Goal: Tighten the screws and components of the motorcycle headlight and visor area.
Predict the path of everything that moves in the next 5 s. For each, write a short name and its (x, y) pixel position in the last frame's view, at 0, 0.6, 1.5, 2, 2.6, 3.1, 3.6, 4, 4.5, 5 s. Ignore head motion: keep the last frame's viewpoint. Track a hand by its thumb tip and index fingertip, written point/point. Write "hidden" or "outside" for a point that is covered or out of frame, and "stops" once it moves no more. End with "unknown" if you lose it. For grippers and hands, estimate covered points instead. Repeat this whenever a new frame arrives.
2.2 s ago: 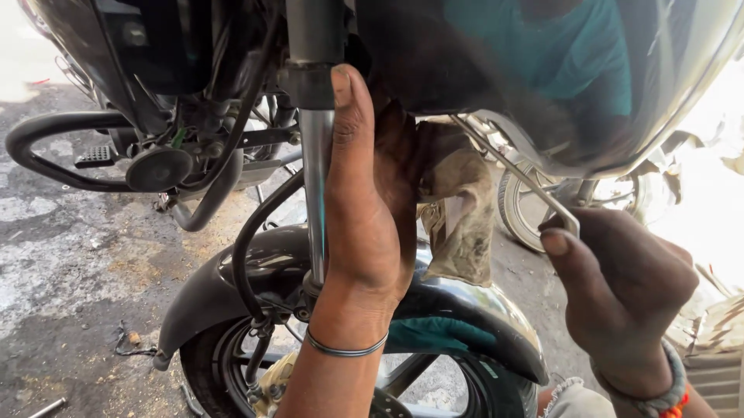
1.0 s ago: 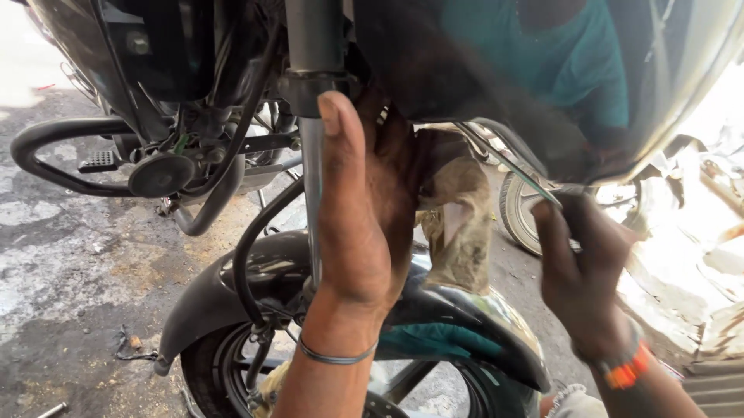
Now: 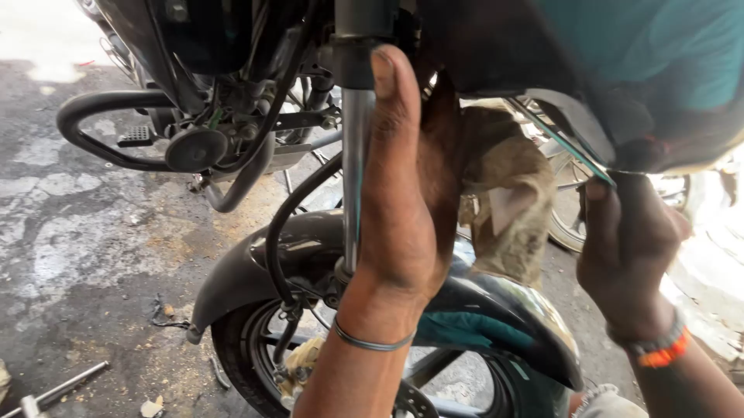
metal wrench: (563, 142) (535, 132) (559, 129) (525, 120) (580, 165) (567, 157) (536, 157) (571, 159) (555, 144) (546, 140)
left hand: (373, 77)/(481, 60) (384, 84)/(434, 36) (370, 66)/(483, 39) (393, 92)/(468, 52) (349, 79)/(456, 29) (374, 84)/(480, 59) (387, 87)/(443, 53) (424, 47)/(506, 26) (384, 29)/(484, 10) (392, 40)/(481, 4)
right hand: (595, 178)/(590, 176) (552, 172)/(561, 185) (592, 167)/(584, 169) (544, 142)/(532, 132) (632, 218)/(622, 215) (602, 208)/(591, 221) (553, 193)/(567, 213) (600, 207)/(602, 199) (589, 177)/(583, 183) (578, 161)/(561, 181)

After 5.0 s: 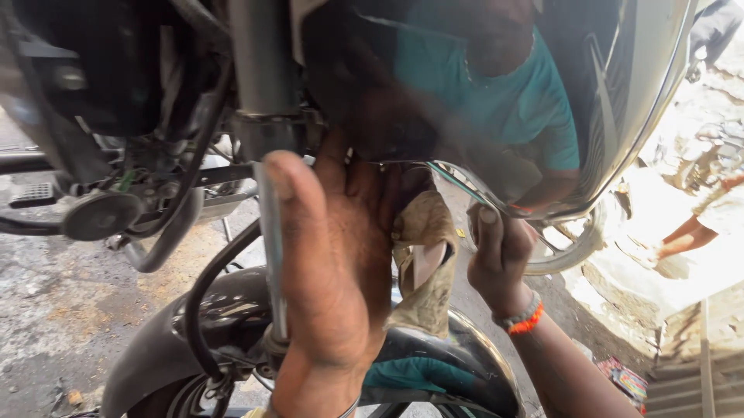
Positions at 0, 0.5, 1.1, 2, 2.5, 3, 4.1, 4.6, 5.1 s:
metal wrench: (460, 186) (461, 182) (454, 156) (517, 198) (530, 214) (528, 223) (496, 193) (492, 184) (469, 168)
left hand: (265, 153)/(377, 88) (283, 150)/(357, 159) (144, 240)/(191, 229) (372, 93)/(430, 51) (373, 28)/(450, 15) (363, 28)/(445, 11) (359, 47)/(430, 29) (350, 40)/(433, 28) (343, 51)/(414, 23)
right hand: (488, 207)/(477, 223) (456, 228)/(465, 213) (479, 237)/(490, 223) (518, 200)/(517, 199) (533, 220)/(530, 214) (522, 218)/(519, 212) (520, 220)/(524, 219) (526, 218)/(516, 210) (500, 198)/(499, 214)

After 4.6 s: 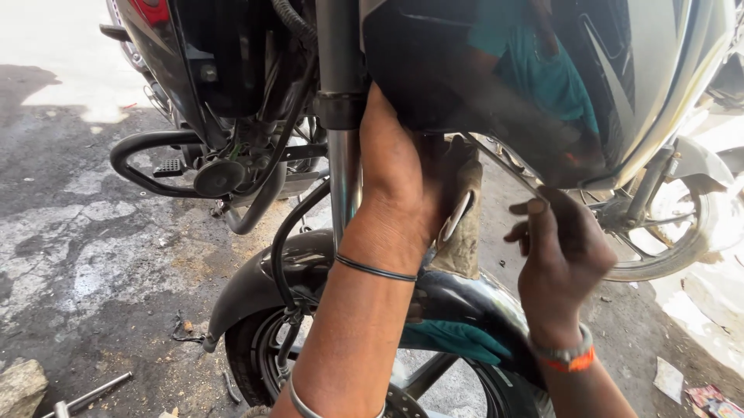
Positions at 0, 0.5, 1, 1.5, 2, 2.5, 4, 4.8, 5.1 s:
metal wrench: (509, 170) (505, 159) (506, 186) (522, 190) hidden hidden (513, 174) (498, 182) (499, 183)
left hand: (380, 68)/(443, 51) (377, 75)/(433, 47) (381, 73)/(440, 52) (375, 74)/(436, 49) (402, 38)/(473, 22) (436, 53)/(485, 45) (394, 57)/(455, 46) (392, 80)/(439, 56) (382, 79)/(439, 54)
right hand: (537, 198)/(533, 193) (535, 186)/(535, 201) (496, 212)/(512, 182) (526, 192)/(524, 187) (536, 215)/(548, 201) (535, 228)/(561, 199) (519, 213)/(535, 191) (503, 221)/(511, 198) (507, 210)/(515, 187)

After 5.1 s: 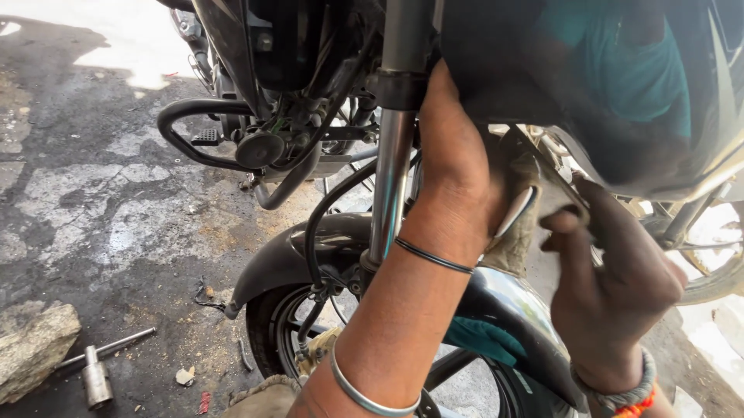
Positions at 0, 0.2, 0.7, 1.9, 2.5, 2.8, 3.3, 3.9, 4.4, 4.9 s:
metal wrench: (558, 176) (557, 158) (559, 176) (563, 175) (570, 181) (558, 173) (567, 169) (560, 173) (565, 182) (559, 171)
left hand: (441, 58)/(503, 36) (452, 56)/(509, 34) (452, 54)/(507, 33) (448, 60)/(506, 36) (448, 59)/(520, 32) (445, 58)/(510, 33) (444, 61)/(495, 32) (457, 55)/(511, 43) (470, 47)/(535, 37) (461, 56)/(506, 43)
right hand: (564, 205)/(576, 181) (583, 186)/(578, 180) (584, 212)/(589, 203) (588, 217)/(600, 198) (588, 223)/(603, 205) (559, 231)/(588, 193) (613, 216)/(608, 201) (594, 229)/(592, 211) (587, 232)/(599, 208) (595, 220)/(585, 195)

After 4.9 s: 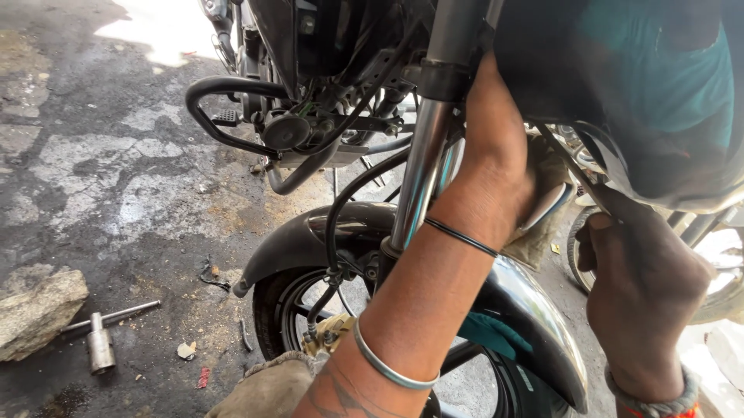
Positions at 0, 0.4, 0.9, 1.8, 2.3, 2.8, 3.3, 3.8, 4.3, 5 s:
metal wrench: (575, 170) (581, 170) (584, 177) (584, 188) (584, 194) (569, 189) (536, 156) (550, 165) (562, 174) (547, 156)
left hand: (490, 51)/(533, 44) (501, 48)/(556, 38) (504, 47)/(556, 42) (445, 102)/(484, 101) (466, 136)/(485, 128) (466, 68)/(510, 70) (415, 42)/(494, 29) (418, 42)/(509, 26) (417, 45)/(499, 33) (388, 47)/(461, 39)
right hand: (605, 218)/(598, 194) (601, 215)/(603, 191) (602, 203)/(602, 188) (573, 225)/(598, 222) (570, 196)/(582, 193) (568, 185)/(564, 182) (565, 177)/(548, 156) (575, 201)/(571, 191) (565, 206)/(581, 183) (569, 209)/(569, 195)

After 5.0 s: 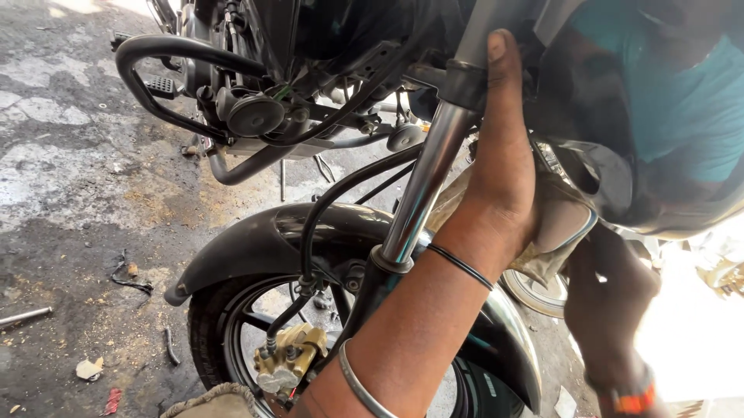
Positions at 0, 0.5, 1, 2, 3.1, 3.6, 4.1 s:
metal wrench: (565, 180) (563, 183) (562, 186) (577, 197) (561, 185) (565, 177) (570, 168)
left hand: (486, 44)/(512, 46) (478, 46)/(564, 49) (488, 51)/(568, 44) (493, 41)/(591, 49) (486, 50)/(529, 42) (493, 39)/(536, 42) (495, 48)/(546, 44)
right hand: (583, 234)/(582, 221) (570, 230)/(570, 226) (585, 236)/(584, 218) (585, 239)/(602, 215) (574, 232)/(579, 218) (558, 218)/(558, 209) (572, 225)/(594, 196)

